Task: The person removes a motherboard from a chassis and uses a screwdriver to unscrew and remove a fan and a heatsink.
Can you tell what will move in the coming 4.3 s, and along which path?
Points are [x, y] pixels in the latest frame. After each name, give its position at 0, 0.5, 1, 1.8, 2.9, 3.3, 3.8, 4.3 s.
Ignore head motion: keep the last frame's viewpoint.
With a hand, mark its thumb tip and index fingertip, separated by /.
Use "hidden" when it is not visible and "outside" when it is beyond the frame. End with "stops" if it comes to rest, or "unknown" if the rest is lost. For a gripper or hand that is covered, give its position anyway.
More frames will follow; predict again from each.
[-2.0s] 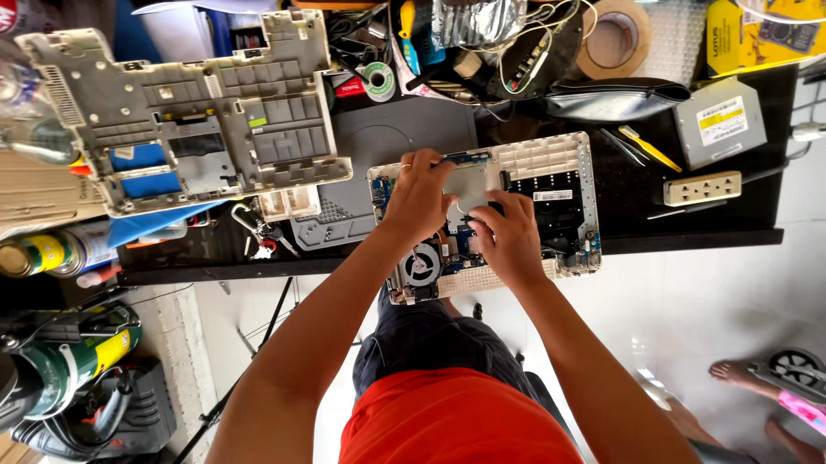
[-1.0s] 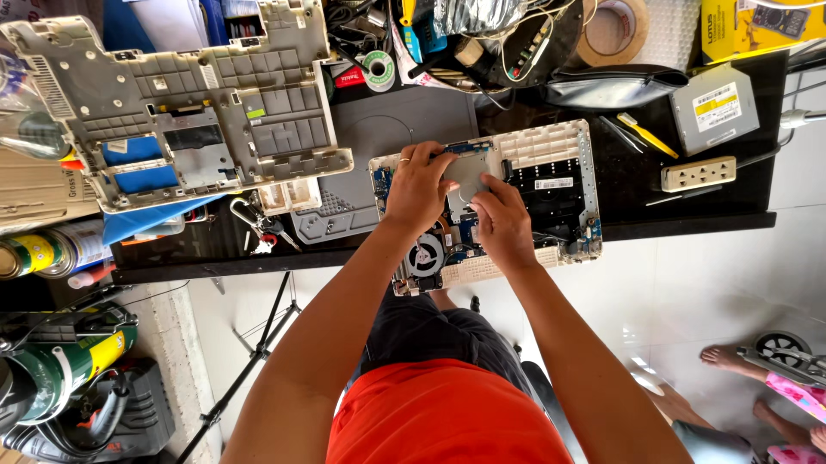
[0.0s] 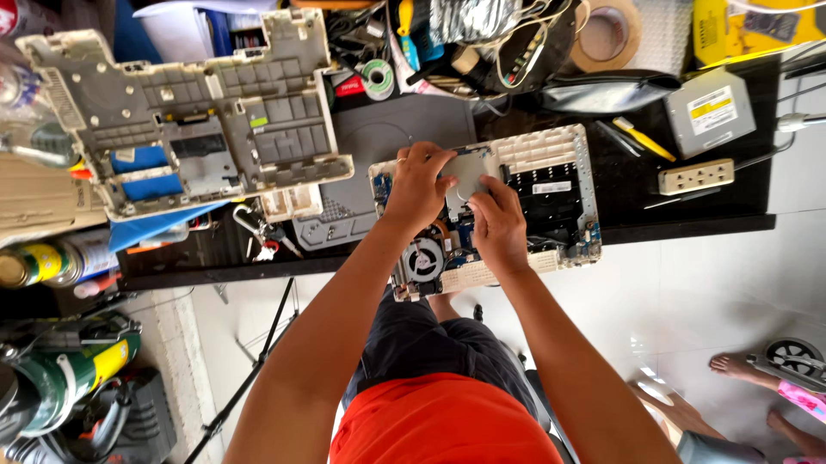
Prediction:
grey metal cover plate: [469, 177] [440, 198] [316, 196] [479, 205] [708, 107] [716, 113] stops
left hand: [455, 175]/[453, 155] [428, 198]/[409, 172] [307, 196]/[291, 185] [468, 218]/[459, 190] [406, 308]/[404, 296] [389, 306]/[392, 291] [387, 285]/[384, 272] [389, 284]/[389, 271]
right hand: [471, 202]/[470, 202] [463, 226]/[466, 212] [450, 250]/[446, 236] [514, 214]/[502, 196] [710, 125]/[719, 124] [696, 155]/[690, 146] [477, 263]/[463, 255] [479, 267]/[455, 250]

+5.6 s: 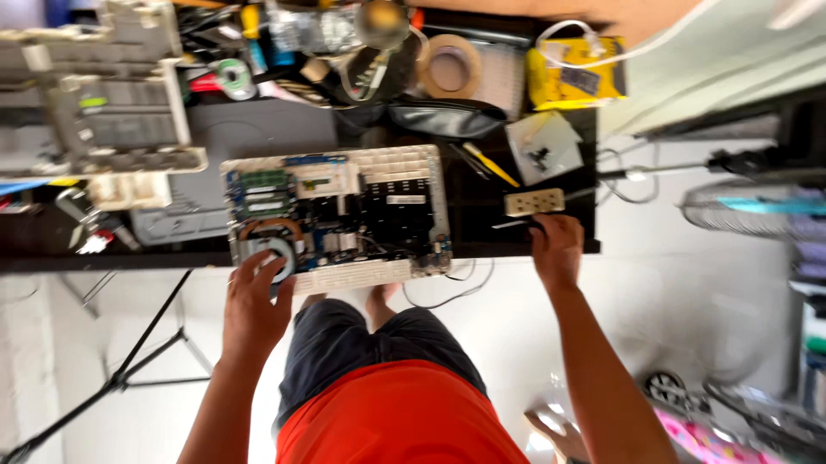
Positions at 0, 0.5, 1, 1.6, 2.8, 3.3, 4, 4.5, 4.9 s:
black-handled screwdriver: [524, 223] [516, 222] [436, 233] [350, 244] [283, 237] [289, 263] [252, 279] [226, 292] [200, 293]
left hand: [291, 280]/[285, 260] [261, 278]/[254, 262] [271, 278]/[262, 263] [251, 264]/[241, 247] [233, 275]/[237, 253] [234, 286]/[231, 251] [284, 304]/[285, 297] [284, 291]/[286, 290] [285, 289]/[292, 287]
right hand: [535, 228]/[535, 218] [527, 227]/[526, 220] [442, 236]/[446, 228] [347, 246]/[347, 240] [296, 239]/[306, 216] [297, 267]/[298, 244] [268, 282]/[267, 265] [243, 294]/[240, 279] [234, 297]/[199, 283]

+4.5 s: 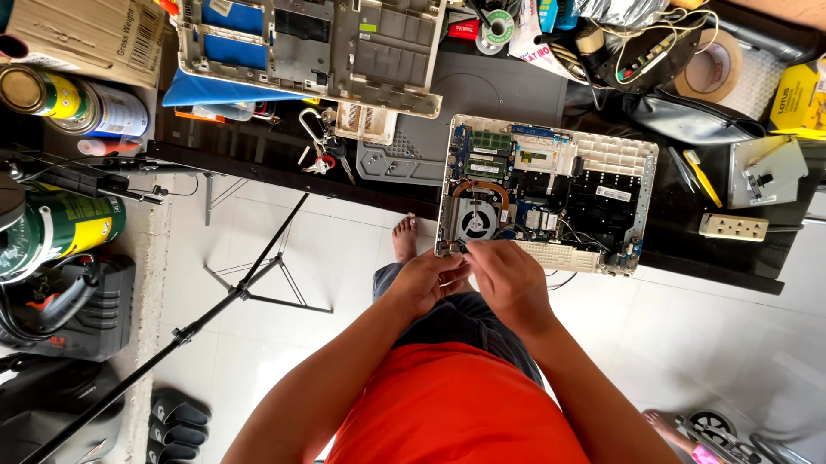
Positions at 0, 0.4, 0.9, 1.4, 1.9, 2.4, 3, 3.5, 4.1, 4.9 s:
black-handled screwdriver: [462, 250] [454, 247] [459, 243] [464, 241] [480, 242] [477, 243] [517, 229] [557, 225] [563, 220] [497, 189]
left hand: [462, 255]/[457, 254] [464, 254]/[463, 253] [455, 265]/[446, 257] [461, 244]/[463, 244] [463, 244]/[458, 226] [452, 247]/[453, 220] [466, 242]/[465, 218] [496, 226]/[501, 219] [399, 162]/[400, 155] [446, 195]/[462, 186]
right hand: [469, 254]/[470, 240] [470, 257]/[452, 237] [466, 258]/[458, 237] [469, 253]/[463, 236] [466, 239]/[472, 220] [465, 240]/[470, 224] [493, 236]/[511, 212] [529, 224]/[551, 208] [540, 220]/[559, 204] [492, 194]/[514, 171]

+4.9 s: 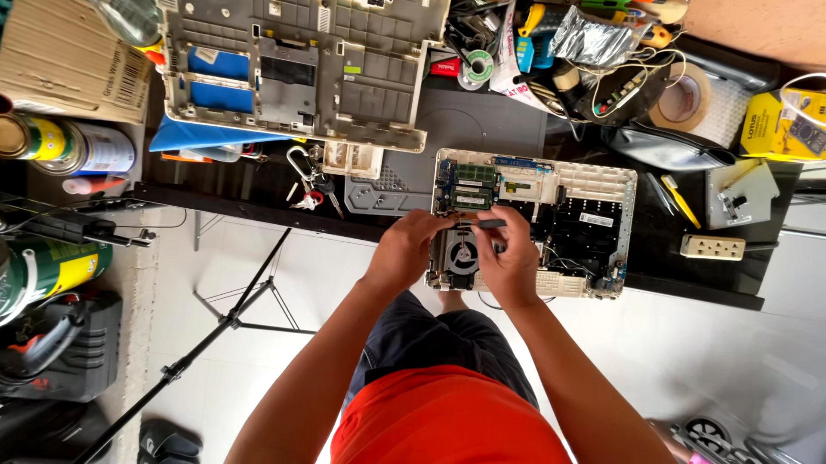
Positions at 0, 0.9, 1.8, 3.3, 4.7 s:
left hand: [434, 229]/[449, 221] [438, 228]/[466, 220] [460, 224]/[475, 219] [423, 230]/[428, 214] [423, 233]/[428, 219]
right hand: [479, 229]/[499, 208] [479, 230]/[493, 209] [480, 227]/[470, 206] [483, 226]/[497, 207] [469, 226]/[476, 206]

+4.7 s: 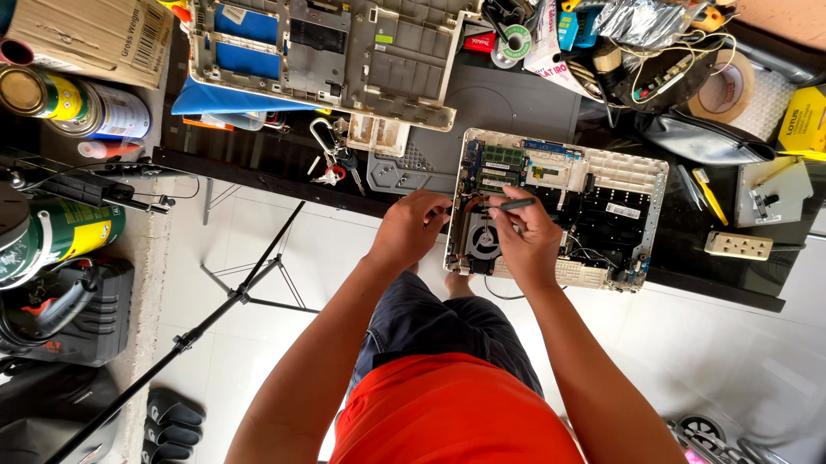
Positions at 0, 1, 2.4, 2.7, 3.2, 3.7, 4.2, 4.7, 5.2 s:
black-handled screwdriver: [507, 206] [508, 204] [465, 231] [452, 225] [430, 233] [428, 218] [425, 214] [407, 227] [398, 230]
metal tweezers: [689, 191] [689, 191] [689, 191] [689, 191] [682, 183] [685, 181] [594, 200] [516, 216] [502, 212]
left hand: [443, 215]/[449, 201] [442, 215]/[448, 201] [468, 242]/[475, 231] [466, 239]/[476, 218] [452, 242]/[459, 226] [453, 226]/[457, 211] [444, 223]/[448, 204] [426, 234]/[428, 217] [418, 237]/[422, 221]
right hand: [492, 210]/[501, 189] [495, 209]/[504, 194] [475, 244]/[484, 230] [578, 237]/[583, 230] [683, 195]/[690, 181] [685, 195]/[689, 186] [584, 202]/[590, 187] [508, 220]/[515, 212] [496, 215]/[499, 207]

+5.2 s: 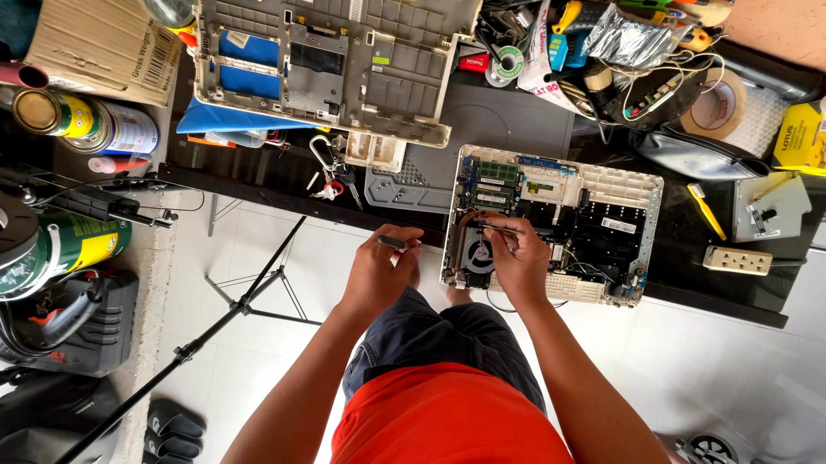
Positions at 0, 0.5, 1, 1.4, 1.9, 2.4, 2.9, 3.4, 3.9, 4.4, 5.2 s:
black-handled screwdriver: [396, 244] [389, 242] [375, 258] [390, 247] [422, 230] [476, 223] [528, 267] [499, 202] [476, 206] [469, 200] [465, 201]
metal tweezers: [498, 227] [490, 218] [413, 173] [501, 157] [683, 219] [681, 229] [675, 244] stops
left hand: [415, 251]/[419, 235] [408, 249]/[411, 232] [391, 262]/[395, 244] [407, 253]/[412, 236] [440, 246]/[448, 227] [482, 230]/[486, 209] [485, 284]/[493, 270] [467, 211]/[465, 208] [462, 211]/[465, 210] [455, 208]/[454, 194] [454, 210]/[455, 198]
right hand: [492, 229]/[495, 222] [485, 219]/[488, 212] [412, 179]/[410, 172] [483, 168]/[486, 160] [671, 236]/[687, 230] [656, 241]/[666, 235] [519, 269]/[513, 262] [496, 212]/[489, 210] [475, 209]/[473, 205] [470, 205]/[472, 203] [470, 204]/[472, 204]

